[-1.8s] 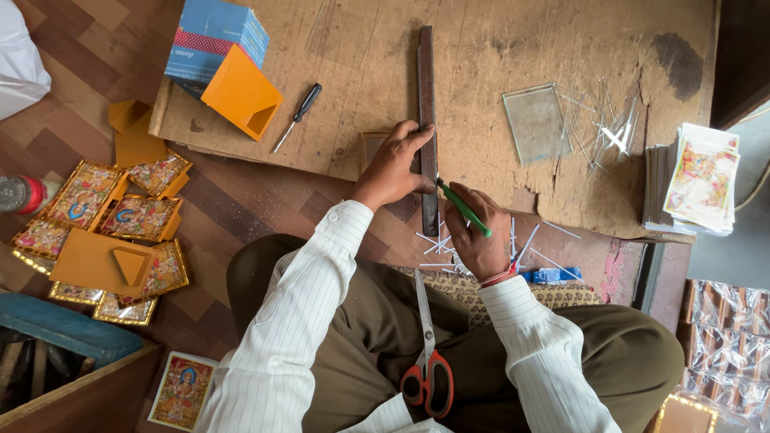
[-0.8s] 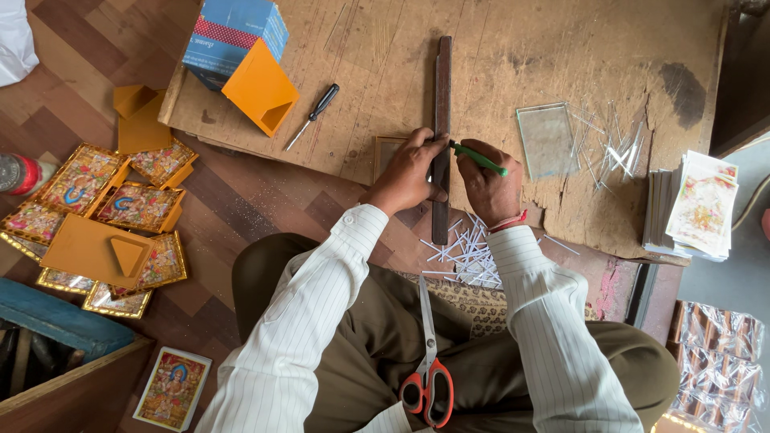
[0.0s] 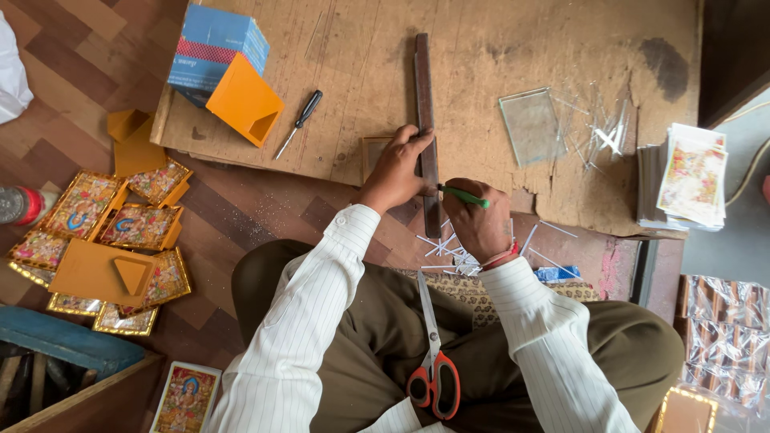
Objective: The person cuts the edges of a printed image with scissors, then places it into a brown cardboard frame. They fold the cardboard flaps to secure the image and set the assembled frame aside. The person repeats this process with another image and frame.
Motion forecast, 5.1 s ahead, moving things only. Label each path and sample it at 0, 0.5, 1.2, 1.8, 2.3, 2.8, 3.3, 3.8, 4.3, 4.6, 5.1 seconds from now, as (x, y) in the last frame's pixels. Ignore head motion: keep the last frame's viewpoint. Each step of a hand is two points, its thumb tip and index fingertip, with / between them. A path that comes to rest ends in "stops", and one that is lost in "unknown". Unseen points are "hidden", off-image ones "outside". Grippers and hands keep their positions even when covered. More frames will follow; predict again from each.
long dark brown ruler: (427, 135) (441, 137) (474, 121) stops
green glass cutter: (463, 196) (456, 207) (497, 197) (505, 206) (556, 179) (513, 203) (519, 204) stops
orange rectangular frame with glass: (393, 161) (401, 162) (420, 155) (426, 169) (434, 163) (449, 176) (458, 180) (464, 180) (463, 185) stops
left hand: (432, 190)/(431, 129) (386, 161)/(373, 143) (396, 161)/(386, 152) (404, 164)/(401, 160) (407, 159)/(403, 155) (412, 154)/(423, 160) (425, 173)/(431, 165) (427, 177)/(433, 165) (432, 174)/(439, 171) stops
right hand: (452, 195)/(451, 195) (446, 203)/(460, 189) (464, 194)/(459, 190) (481, 206)/(475, 209) (531, 172)/(520, 172) (499, 186)/(487, 182) (520, 194)/(500, 180) (521, 185)/(502, 178) (509, 187)/(503, 183) stops

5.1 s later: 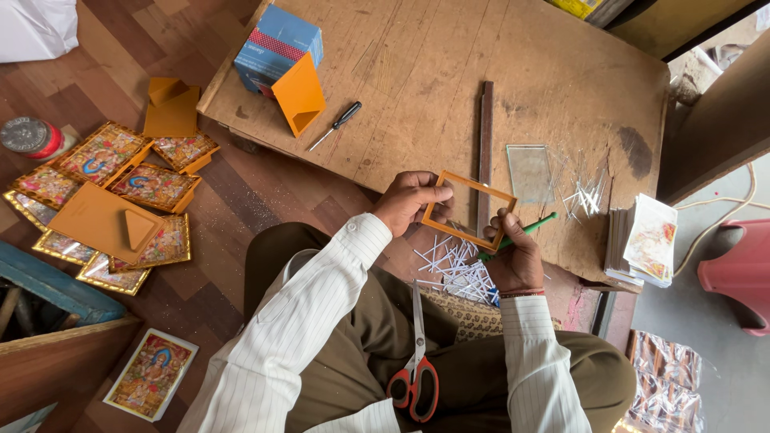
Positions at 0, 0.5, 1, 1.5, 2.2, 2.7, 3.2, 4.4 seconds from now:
green glass cutter: (517, 236) (527, 237) (534, 236) (536, 235) (524, 243) (510, 219) (518, 238) (538, 236)
orange rectangular frame with glass: (469, 210) (470, 213) (471, 217) (469, 215) (468, 207) (429, 177) (415, 179) (427, 181)
colorful printed deity picture: (650, 239) (650, 239) (650, 239) (650, 239) (650, 239) (650, 239) (650, 239) (537, 240)
left hand: (447, 189)/(449, 191) (447, 189)/(452, 183) (452, 194)/(459, 177) (446, 194)/(459, 176) (445, 196)/(448, 182) (413, 176)/(409, 167) (390, 176)/(387, 163) (484, 263)/(493, 260)
right hand: (511, 218)/(503, 214) (515, 216)/(508, 208) (513, 217)/(516, 197) (507, 218)/(516, 200) (490, 229)/(495, 224) (490, 226)/(496, 215) (539, 239)/(537, 225) (528, 285)/(532, 279)

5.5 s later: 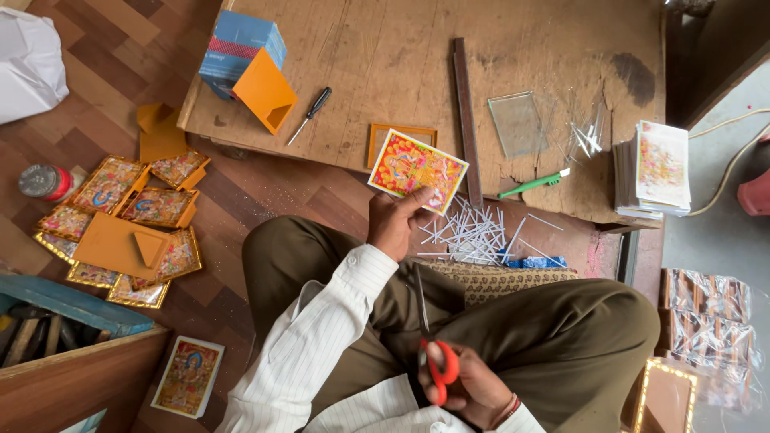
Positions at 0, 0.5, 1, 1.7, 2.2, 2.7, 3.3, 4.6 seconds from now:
colorful printed deity picture: (417, 172) (442, 208) (447, 214) (449, 215) (452, 213) (462, 223) (462, 227) (462, 207)
orange-handled scissors: (428, 339) (477, 292) (477, 292) (478, 295) (477, 293) (488, 287) (504, 286) (475, 304)
left hand: (425, 190)/(426, 185) (457, 226)/(458, 218) (461, 232)/(462, 224) (463, 232)/(465, 227) (465, 230)/(468, 225) (472, 241)/(474, 235) (472, 248)/(474, 238) (462, 224)/(463, 209)
right hand: (438, 341)/(427, 353) (477, 341)/(454, 292) (471, 337)/(456, 295) (465, 335)/(456, 295) (457, 329)/(459, 294) (465, 325)/(465, 293) (481, 311)/(482, 284) (458, 346)/(453, 305)

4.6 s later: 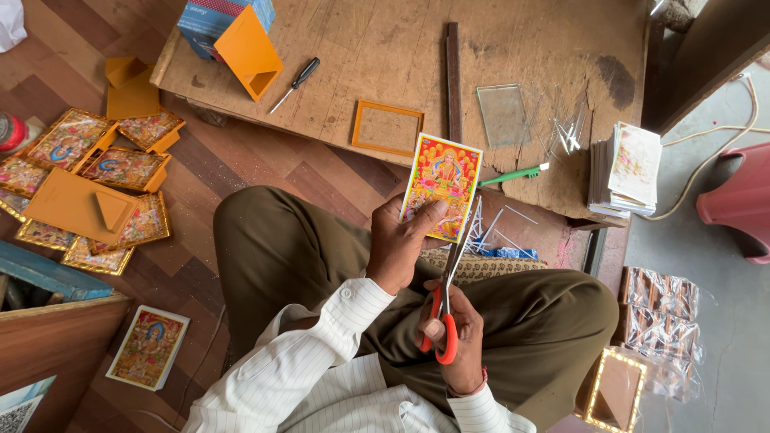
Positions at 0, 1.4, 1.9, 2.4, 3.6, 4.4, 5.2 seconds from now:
colorful printed deity picture: (442, 188) (462, 200) (467, 203) (474, 213) (439, 215) (431, 186) (435, 186)
orange-handled scissors: (446, 285) (457, 277) (464, 274) (468, 278) (502, 243) (449, 275) (450, 273)
left hand: (440, 204)/(443, 190) (452, 214)/(458, 209) (459, 220)/(464, 213) (463, 229)/(470, 222) (441, 230)/(446, 217) (439, 202)/(443, 191) (443, 202)/(446, 194)
right hand: (427, 323)/(425, 286) (424, 313)/(436, 280) (431, 302)/(444, 276) (434, 301)/(447, 274) (465, 259)/(477, 244) (423, 309)/(427, 277) (417, 301)/(431, 276)

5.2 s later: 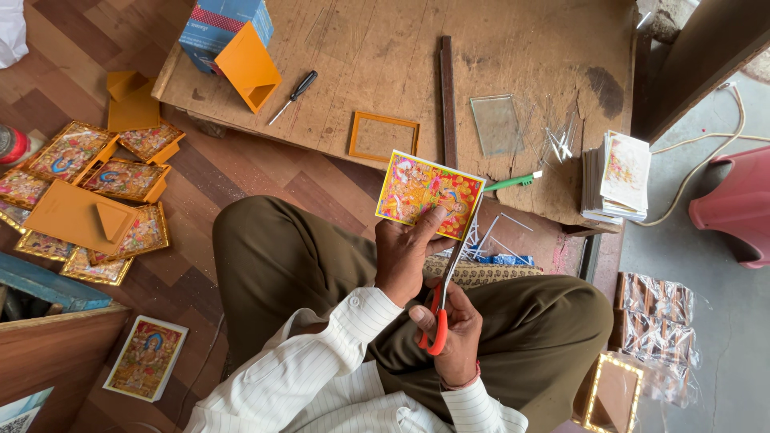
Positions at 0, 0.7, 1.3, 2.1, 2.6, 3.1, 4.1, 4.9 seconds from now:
colorful printed deity picture: (430, 195) (449, 216) (444, 235) (436, 204) (437, 204) (441, 204) (454, 222) (441, 216)
orange-handled scissors: (446, 280) (466, 274) (512, 251) (443, 296) (443, 295) (446, 292) (455, 288) (449, 291)
left hand: (438, 211)/(441, 202) (454, 232)/(461, 227) (450, 242)/(456, 233) (445, 213)/(452, 205) (443, 213)/(452, 205) (448, 212)/(455, 204) (458, 233)/(464, 227) (443, 231)/(450, 221)
right hand: (414, 308)/(428, 283) (430, 301)/(441, 279) (467, 264)/(486, 245) (422, 338)/(422, 300) (414, 330)/(424, 300) (412, 325)/(425, 298) (419, 314)/(434, 291) (415, 314)/(439, 293)

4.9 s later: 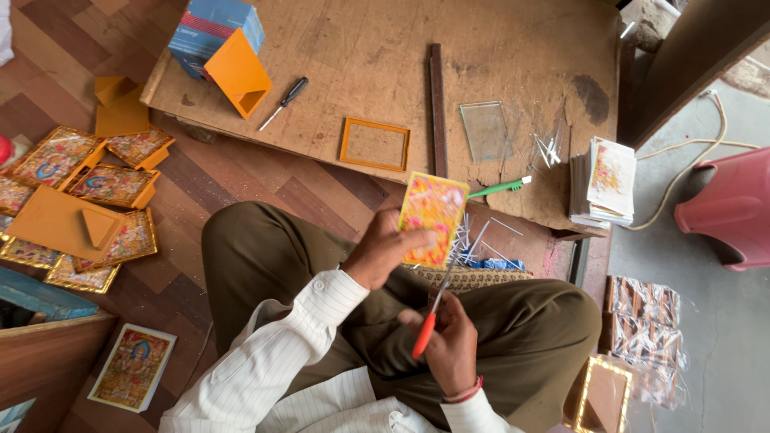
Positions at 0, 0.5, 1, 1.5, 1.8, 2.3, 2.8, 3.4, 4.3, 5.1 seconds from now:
orange rectangular frame with glass: (374, 144) (374, 144) (374, 144) (378, 147) (381, 148) (381, 126) (359, 126) (323, 126) (323, 126) (340, 128)
colorful printed deity picture: (431, 220) (400, 216) (399, 152) (371, 137) (374, 139) (375, 118) (352, 119) (320, 119) (320, 119) hidden
orange-handled scissors: (439, 296) (381, 314) stops
orange backing board with stand: (238, 73) (238, 73) (238, 73) (238, 73) (238, 73) (238, 73) (233, 86) (383, 85) (392, 138) (371, 134)
left hand: (433, 235)/(439, 225) (385, 212)/(390, 201) (335, 122)/(330, 123) (346, 139)/(342, 130) (342, 139)/(343, 135) (354, 123)/(350, 110) (338, 111)/(332, 106) (368, 128)/(344, 83) (317, 114)/(316, 113) (328, 128)/(332, 122)
right hand: (406, 319)/(429, 297) (407, 338)/(410, 323) (428, 167)/(432, 157) (395, 148)/(409, 136) (395, 152)/(411, 144) (402, 131)/(423, 116) (244, 79)/(203, 52) (393, 60)/(397, 46) (424, 135)/(419, 130) (394, 132)/(395, 127)

